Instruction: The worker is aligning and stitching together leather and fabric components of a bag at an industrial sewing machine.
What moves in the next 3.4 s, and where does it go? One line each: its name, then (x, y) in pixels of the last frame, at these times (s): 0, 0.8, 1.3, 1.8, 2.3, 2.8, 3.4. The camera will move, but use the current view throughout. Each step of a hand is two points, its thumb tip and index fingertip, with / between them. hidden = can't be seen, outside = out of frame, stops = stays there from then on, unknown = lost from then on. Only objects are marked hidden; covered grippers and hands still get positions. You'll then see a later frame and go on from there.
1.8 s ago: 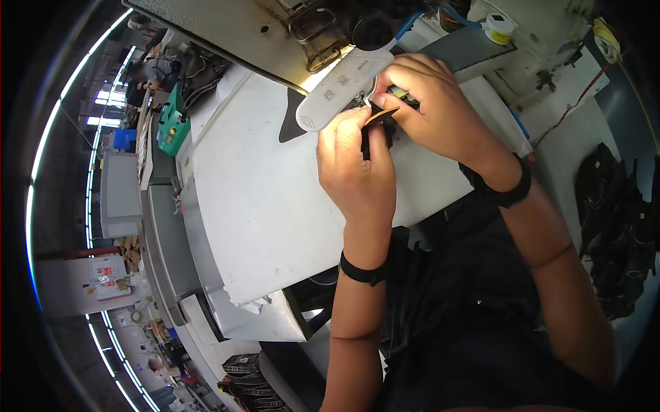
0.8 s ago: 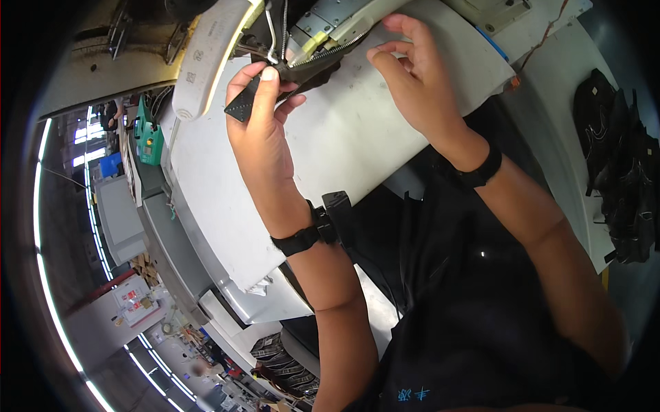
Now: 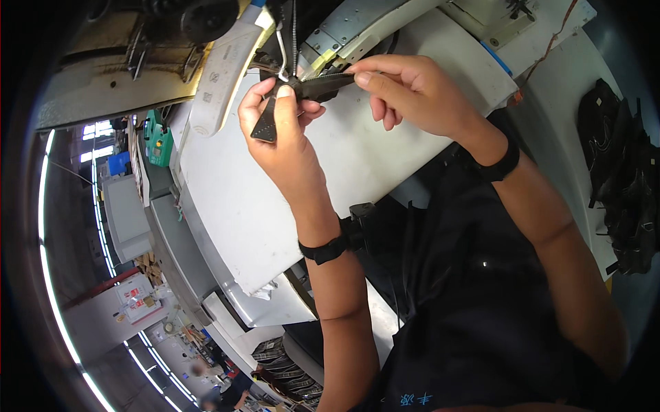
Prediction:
right hand: (359, 84)/(349, 84) (317, 90)/(326, 100) (314, 77)/(318, 88) (324, 73)/(332, 83) (332, 72)/(362, 82) (322, 68)/(342, 74) (329, 54)/(361, 59)

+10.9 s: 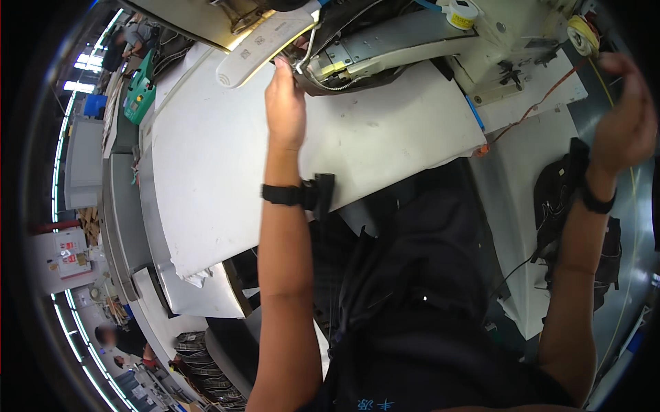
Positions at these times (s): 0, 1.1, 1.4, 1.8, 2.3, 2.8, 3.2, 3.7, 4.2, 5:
dark olive zippered bag with plaid lining: (330, 82) (324, 76) (305, 80) (313, 103) (310, 107) (308, 109) (304, 116) (303, 115) (308, 118) (309, 108)
left hand: (276, 59)/(302, 47) (351, 84)/(290, 78) (307, 108)/(277, 75) (308, 99)/(291, 84) (292, 80)/(292, 59) (296, 78)/(295, 54) (293, 78)/(294, 60) (299, 81)/(301, 53) (296, 86)/(292, 58) (289, 85)/(284, 62)

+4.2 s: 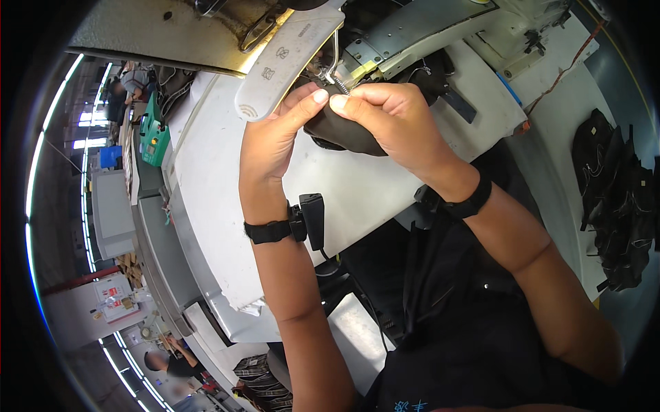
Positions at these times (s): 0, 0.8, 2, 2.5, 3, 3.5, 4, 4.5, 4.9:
dark olive zippered bag with plaid lining: (342, 129) (342, 118) (355, 125) (345, 125) (346, 128) (352, 127) (353, 132) (349, 129) (343, 121)
right hand: (338, 103)/(350, 127) (363, 86)/(370, 117) (341, 90)/(372, 128) (342, 93)/(363, 130) (348, 110)/(347, 124) (345, 105)/(361, 134) (347, 103)/(349, 125) (345, 109)/(344, 124) (350, 106)/(360, 120)

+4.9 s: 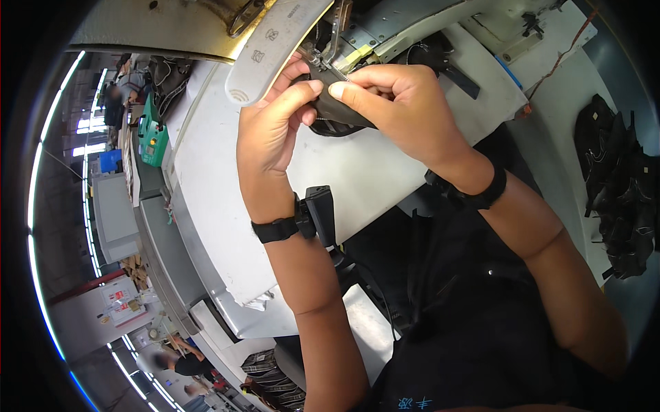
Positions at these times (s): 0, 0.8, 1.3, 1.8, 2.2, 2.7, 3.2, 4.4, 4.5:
dark olive zippered bag with plaid lining: (340, 108) (334, 168) (365, 189) (367, 185) (351, 184) (347, 189) (364, 186) stops
left hand: (314, 85)/(302, 56) (240, 134)/(243, 98) (315, 202)/(271, 184) (388, 248)/(390, 227) (408, 163)/(374, 136) (382, 143)/(350, 123) (377, 159)/(356, 142) (356, 172)/(351, 174) (359, 171)/(354, 173)
right hand: (347, 92)/(357, 106) (302, 208)/(332, 161) (409, 207)/(414, 194) (410, 201)/(419, 201) (428, 203)/(426, 209) (423, 234)/(426, 231) (413, 182)/(405, 180) (368, 127)/(370, 134) (368, 130)/(370, 137)

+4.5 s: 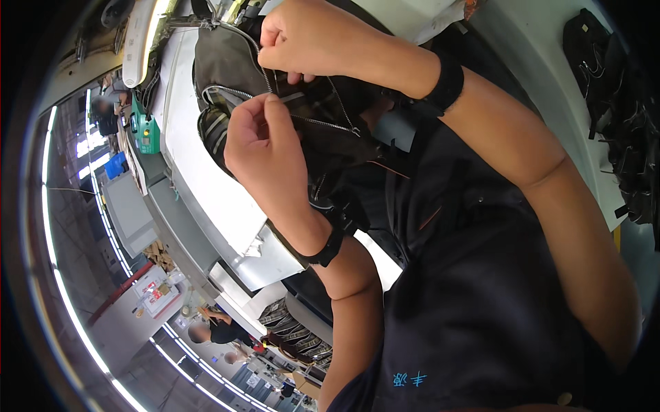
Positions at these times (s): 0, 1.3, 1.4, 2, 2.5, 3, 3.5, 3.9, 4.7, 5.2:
dark olive zippered bag with plaid lining: (284, 113) (267, 116) (265, 114) (267, 111) (261, 111) (272, 111) (270, 114) (266, 108) (268, 98) (272, 101)
left hand: (274, 99)/(275, 102) (287, 91)/(266, 77) (288, 99)/(268, 81) (296, 112)/(279, 92) (319, 108)/(291, 87) (351, 115)/(303, 80) (352, 118)/(320, 86) (358, 123)/(334, 97) (289, 89)/(245, 47) (283, 100)/(264, 109)
right hand: (275, 61)/(286, 66) (311, 90)/(306, 84) (313, 87)/(307, 81) (311, 93)/(302, 75) (314, 83)/(308, 74) (323, 71)/(314, 74) (304, 67)/(309, 78) (300, 75)/(325, 84) (288, 81)/(305, 92) (293, 77)/(309, 88)

